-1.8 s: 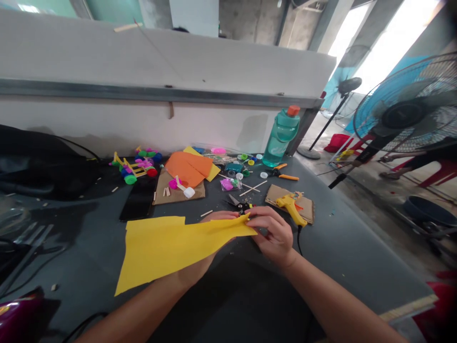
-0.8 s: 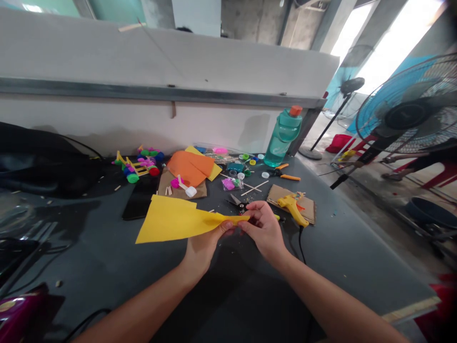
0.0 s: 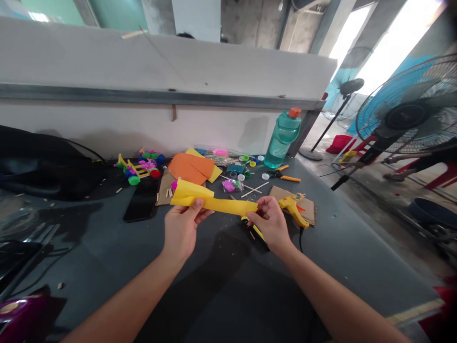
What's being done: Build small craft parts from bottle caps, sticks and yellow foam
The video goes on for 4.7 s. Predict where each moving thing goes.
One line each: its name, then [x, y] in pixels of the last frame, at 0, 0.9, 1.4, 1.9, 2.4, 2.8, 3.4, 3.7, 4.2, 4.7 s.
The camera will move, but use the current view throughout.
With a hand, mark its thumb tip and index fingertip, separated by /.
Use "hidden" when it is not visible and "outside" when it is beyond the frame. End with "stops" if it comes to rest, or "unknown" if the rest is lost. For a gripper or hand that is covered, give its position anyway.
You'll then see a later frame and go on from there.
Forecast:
yellow foam sheet: [211, 202] [219, 212] [203, 231] [202, 228] [205, 226] [204, 226] [202, 226] [206, 226] [210, 224] [209, 223]
left hand: [203, 200]/[200, 194] [198, 221]/[200, 221] [190, 250]/[197, 240] [185, 230]/[183, 240] [182, 227]/[178, 231] [182, 228]/[177, 228] [182, 228]/[182, 219] [186, 239]/[203, 230] [200, 237]/[210, 226] [198, 235]/[209, 225]
right hand: [248, 212]/[259, 205] [247, 216]/[241, 219] [234, 229]/[230, 233] [232, 221]/[232, 218] [230, 217]/[234, 217] [232, 217]/[231, 216] [232, 216]/[228, 218] [232, 216]/[228, 215] [240, 217]/[230, 211] [235, 218]/[228, 218]

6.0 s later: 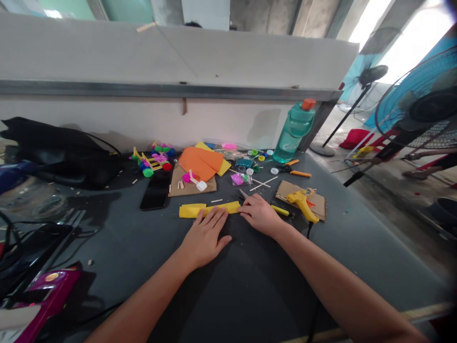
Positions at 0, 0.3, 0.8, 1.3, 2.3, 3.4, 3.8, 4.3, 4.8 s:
left hand: [230, 237]/[230, 214] [230, 237]/[229, 214] [190, 211]/[183, 205] [186, 213]/[180, 223] [186, 213]/[182, 218] [181, 216]/[181, 219] [181, 216]/[180, 219] [193, 224]/[212, 215] [204, 230]/[218, 216]
right hand: [242, 213]/[236, 212] [240, 217]/[240, 217] [239, 219]/[235, 216] [239, 221]/[238, 219] [228, 230]/[227, 215] stops

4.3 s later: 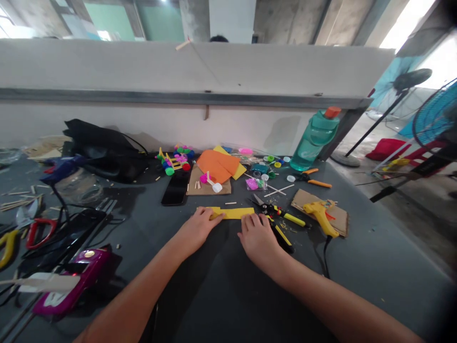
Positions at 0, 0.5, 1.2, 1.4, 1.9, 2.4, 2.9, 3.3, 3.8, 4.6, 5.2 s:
yellow foam sheet: [227, 213] [226, 212] [226, 213] [225, 213] [225, 213] [225, 214] [226, 214] [228, 213] [230, 213] [228, 215] [237, 217]
left hand: [208, 223]/[226, 216] [218, 229]/[232, 217] [221, 228]/[237, 218] [219, 228]/[236, 218] [224, 229]/[239, 218] [210, 231]/[214, 223] [201, 228]/[202, 229] [227, 229]/[229, 213] [227, 232]/[229, 219] [216, 221]/[213, 212] [220, 219]/[220, 225]
right hand: [240, 232]/[242, 220] [241, 232]/[243, 219] [244, 234]/[250, 219] [250, 227]/[259, 222] [241, 234]/[243, 219] [244, 234]/[243, 219] [242, 235]/[243, 219] [246, 227]/[248, 223] [243, 229]/[246, 218] [255, 220]/[258, 222] [258, 213]/[251, 205]

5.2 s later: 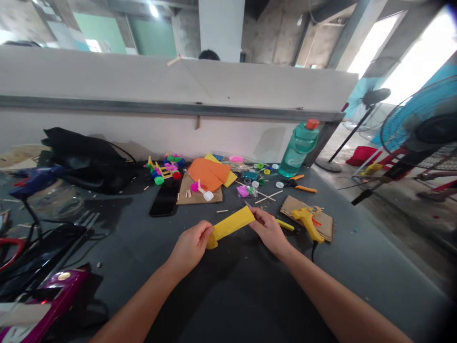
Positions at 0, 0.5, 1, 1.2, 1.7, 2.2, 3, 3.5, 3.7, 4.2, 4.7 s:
yellow foam sheet: [228, 226] [229, 227] [229, 226] [231, 210] [225, 204] [214, 187] [205, 184] [207, 183] [210, 185] stops
yellow and black snips: [280, 224] [280, 224] [280, 224] [280, 224] [280, 224] [262, 223] [252, 241] stops
left hand: [211, 228]/[211, 235] [215, 231]/[219, 224] [210, 240]/[213, 229] [232, 262]/[232, 266] [233, 206]/[232, 205] [221, 191]/[219, 187] [208, 188]/[205, 186] [211, 188]/[209, 186] [216, 188]/[214, 189] stops
right hand: [249, 221]/[242, 212] [249, 222]/[243, 212] [251, 217]/[252, 221] [251, 215]/[257, 219] [246, 217]/[245, 225] [261, 239]/[270, 215] [255, 248]/[245, 248] stops

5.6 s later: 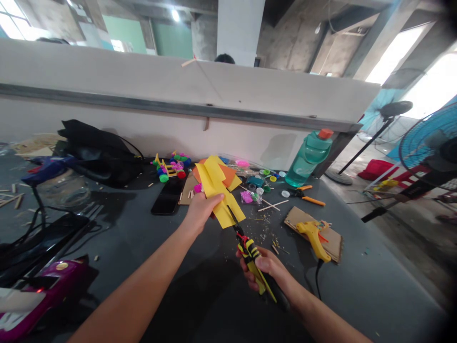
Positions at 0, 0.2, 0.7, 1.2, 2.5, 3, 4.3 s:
yellow foam sheet: [219, 191] [219, 191] [218, 191] [219, 192] [223, 196] [224, 197] [227, 201]
left hand: [225, 196]/[223, 193] [225, 195]/[223, 194] [224, 195]/[222, 193] [225, 196]/[223, 193] [223, 194]/[224, 199] [223, 196]/[223, 200] [228, 200]/[228, 204]

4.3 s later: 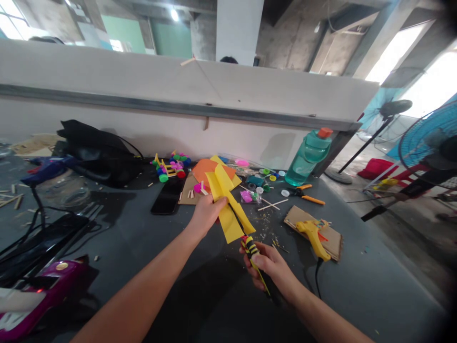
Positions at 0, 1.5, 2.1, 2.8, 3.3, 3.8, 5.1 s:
yellow foam sheet: [227, 200] [231, 202] [233, 203] [232, 204] [232, 202] [238, 209] [244, 210]
yellow and black snips: [253, 252] [254, 251] [254, 250] [255, 250] [255, 248] [256, 245] [259, 242]
left hand: [228, 199]/[228, 203] [234, 203]/[234, 206] [236, 204]/[236, 208] [239, 205]/[236, 212] [228, 199]/[227, 210] [235, 205]/[233, 218] [244, 211]/[243, 228]
right hand: [250, 257]/[244, 252] [251, 254]/[245, 251] [252, 254]/[246, 250] [253, 253]/[248, 250] [254, 255]/[248, 250] [254, 251]/[251, 251] [259, 248]/[255, 254]

